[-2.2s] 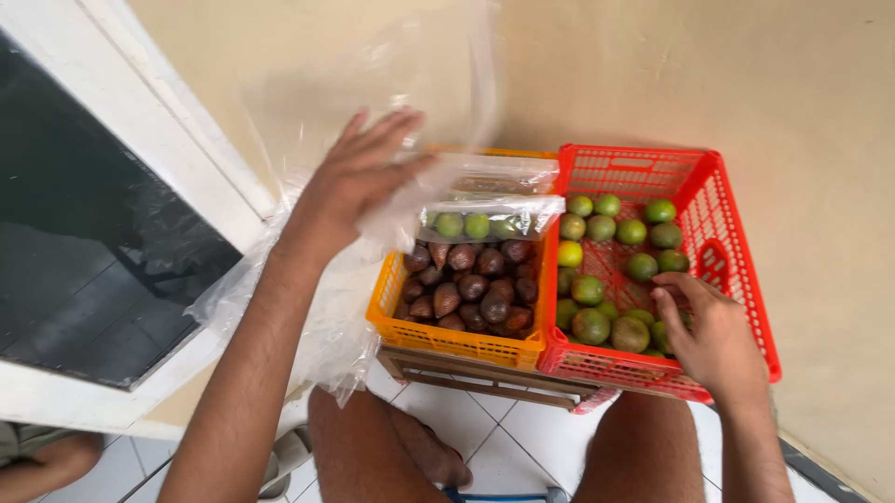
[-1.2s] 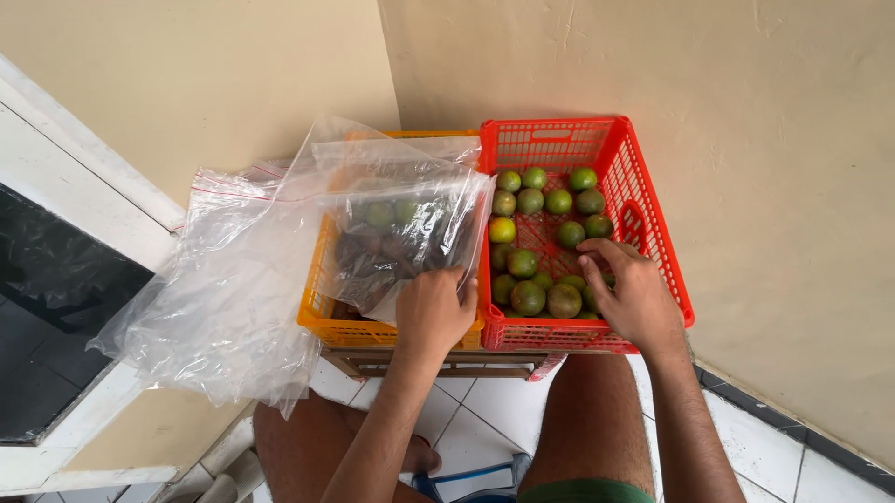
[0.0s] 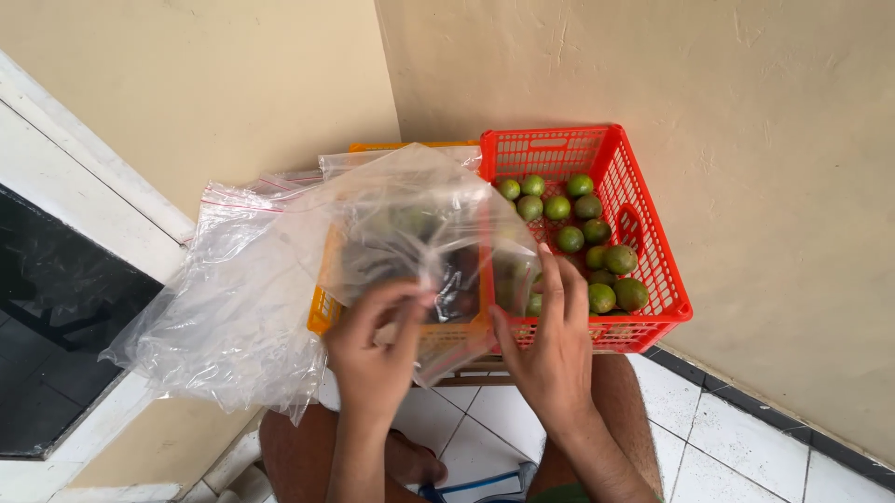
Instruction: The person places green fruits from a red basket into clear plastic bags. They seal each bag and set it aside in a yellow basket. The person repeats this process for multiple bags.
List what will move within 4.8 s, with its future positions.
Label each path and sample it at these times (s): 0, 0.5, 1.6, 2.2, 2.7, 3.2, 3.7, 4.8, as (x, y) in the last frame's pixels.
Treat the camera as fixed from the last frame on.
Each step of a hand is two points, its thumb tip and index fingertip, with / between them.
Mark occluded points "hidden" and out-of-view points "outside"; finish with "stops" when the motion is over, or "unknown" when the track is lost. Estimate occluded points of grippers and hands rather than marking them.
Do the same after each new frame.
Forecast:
clear plastic zip bag: (427, 251) (453, 276) (475, 277) (433, 280) (453, 286) (482, 290) (469, 309) (472, 272)
left hand: (421, 298)/(422, 290) (438, 370)/(419, 352) (386, 342)/(393, 335) (357, 347)/(364, 326) (337, 327)/(347, 311) (400, 373)/(414, 373) (378, 370)/(369, 347) (376, 345)/(376, 314)
right hand: (496, 309)/(546, 250) (578, 344)/(583, 334) (566, 313)/(554, 326) (569, 320)/(563, 315) (560, 342)/(554, 356) (605, 320)/(591, 298) (598, 367)/(581, 305) (551, 344)/(555, 271)

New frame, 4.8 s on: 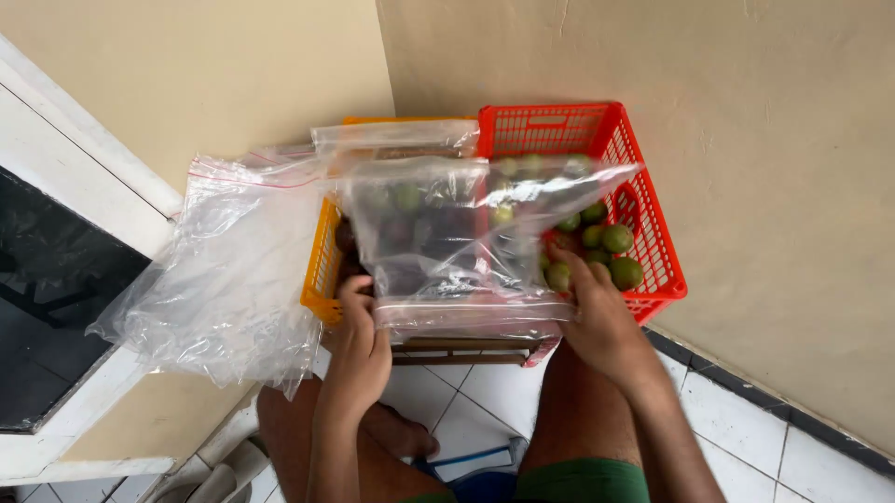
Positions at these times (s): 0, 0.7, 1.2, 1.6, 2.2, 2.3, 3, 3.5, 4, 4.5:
clear plastic zip bag: (468, 249) (459, 185) (457, 196) (443, 182) (464, 187) (469, 182) (465, 178) (454, 174) (466, 181) (460, 196)
left hand: (370, 322)/(371, 291) (361, 260)/(362, 234) (401, 244)/(389, 234) (366, 217)/(367, 220) (407, 241)/(386, 230) (396, 238)/(382, 233) (409, 246)/(389, 223) (370, 231)/(371, 245) (389, 232)/(397, 245) (388, 236)/(404, 217)
right hand: (547, 321)/(551, 248) (566, 248)/(546, 205) (558, 238)/(562, 204) (551, 254)/(542, 214) (560, 243)/(565, 219) (564, 241)/(564, 220) (551, 244)/(555, 218) (550, 240)/(548, 231) (559, 216)/(551, 221) (549, 228)/(531, 211)

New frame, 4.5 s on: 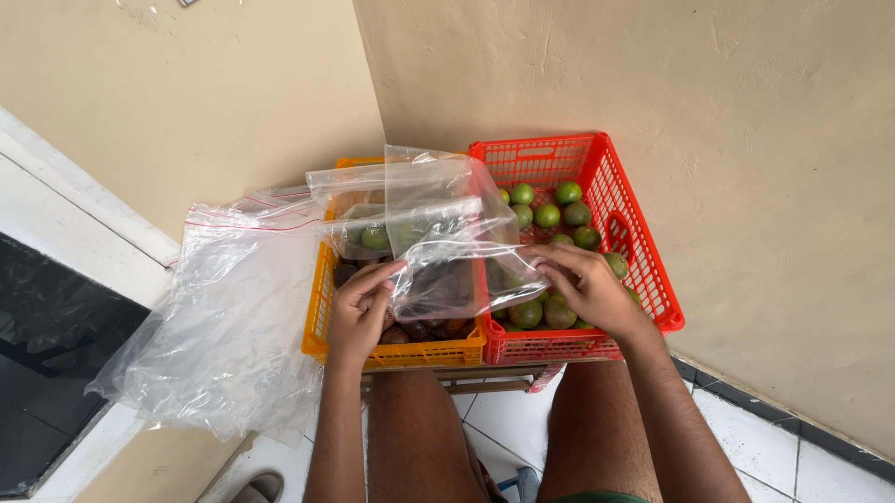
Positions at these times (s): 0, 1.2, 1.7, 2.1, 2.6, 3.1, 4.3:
clear plastic zip bag: (454, 238) (434, 208) (431, 215) (435, 230) (400, 244) (440, 215) (440, 229)
left hand: (385, 279)/(400, 260) (364, 260)/(369, 250) (366, 259)/(372, 256) (353, 263)/(361, 256) (309, 287)/(312, 262) (320, 299)/(272, 277) (386, 287)/(372, 263)
right hand: (543, 266)/(524, 250) (535, 241)/(528, 233) (529, 240)/(520, 237) (517, 250)/(500, 243) (474, 295)/(472, 230) (529, 243)/(518, 193) (522, 263)/(501, 233)

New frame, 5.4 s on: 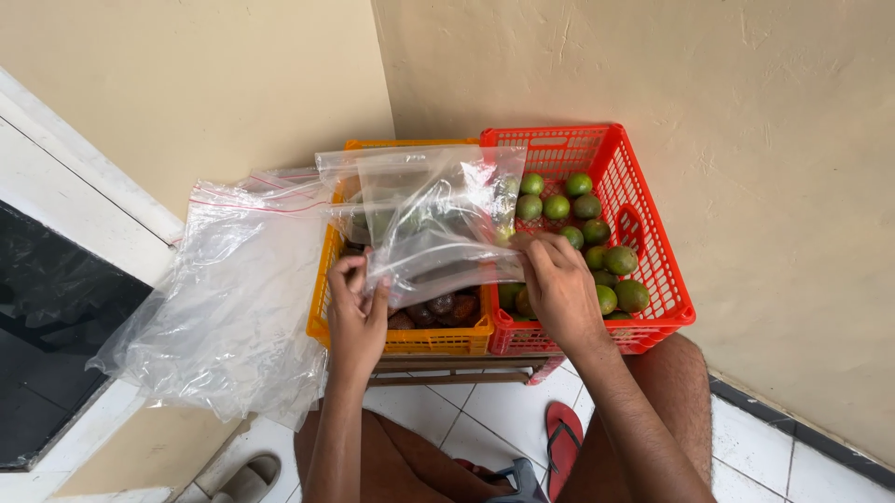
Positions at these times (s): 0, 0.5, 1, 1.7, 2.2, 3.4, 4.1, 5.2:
clear plastic zip bag: (441, 224) (447, 245) (459, 211) (451, 231) (447, 229) (446, 244) (464, 215) (474, 214)
left hand: (382, 280)/(369, 266) (363, 278)/(373, 266) (382, 260)/(388, 246) (362, 271)/(367, 255) (377, 287)/(372, 258) (378, 268)/(393, 262) (382, 256)/(386, 248) (379, 255)/(382, 253)
right hand: (525, 254)/(514, 250) (535, 263)/(535, 270) (551, 262)/(572, 268) (538, 263)/(525, 246) (508, 281)/(510, 235) (510, 257)/(498, 260) (541, 255)/(531, 243) (576, 236)/(565, 233)

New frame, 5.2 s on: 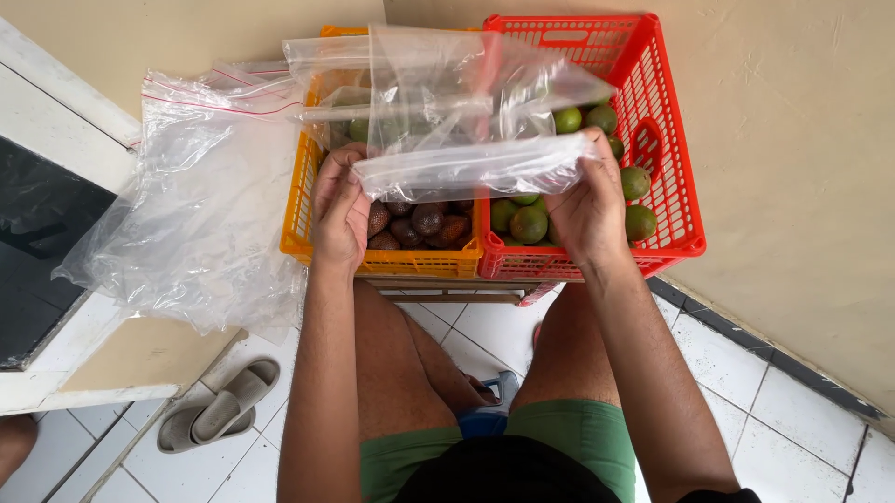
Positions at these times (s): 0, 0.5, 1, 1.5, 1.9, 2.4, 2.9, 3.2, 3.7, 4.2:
clear plastic zip bag: (468, 123) (436, 183) (459, 175) (451, 163) (409, 199) (426, 221) (460, 185) (418, 228) (451, 183) (457, 193)
left hand: (356, 170)/(360, 168) (328, 170)/(338, 160) (378, 198)/(350, 171) (388, 225)/(348, 195) (313, 222)/(319, 232) (321, 255)/(330, 197) (357, 224)/(352, 215) (329, 245)/(281, 227) (396, 201)/(391, 198) (400, 200)/(392, 202)
right hand: (586, 155)/(574, 150) (544, 163)/(533, 164) (520, 180)/(533, 168) (536, 182)/(562, 165) (505, 193)/(497, 198) (554, 230)/(581, 197) (571, 187)/(620, 190) (568, 195)/(571, 184) (509, 179)/(504, 151) (501, 192)/(512, 159)

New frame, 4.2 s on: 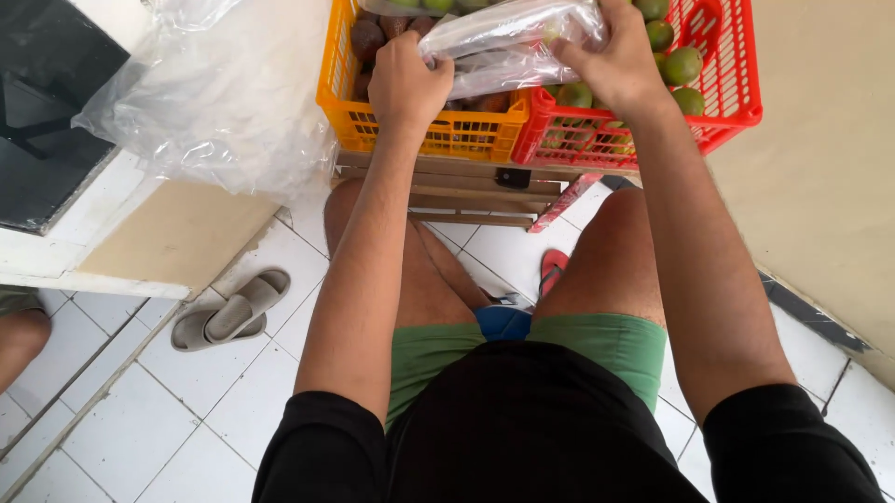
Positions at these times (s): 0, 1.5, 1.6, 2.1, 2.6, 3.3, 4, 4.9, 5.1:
clear plastic zip bag: (506, 47) (513, 20) (517, 8) (520, 13) (526, 10) stops
left hand: (442, 57)/(434, 61) (440, 8)/outside (444, 15)/outside (446, 29)/(423, 9) (433, 23)/outside (430, 10)/outside (433, 9)/outside stops
right hand: (556, 42)/(572, 3) (578, 13)/outside (583, 6)/outside outside outside outside outside outside outside

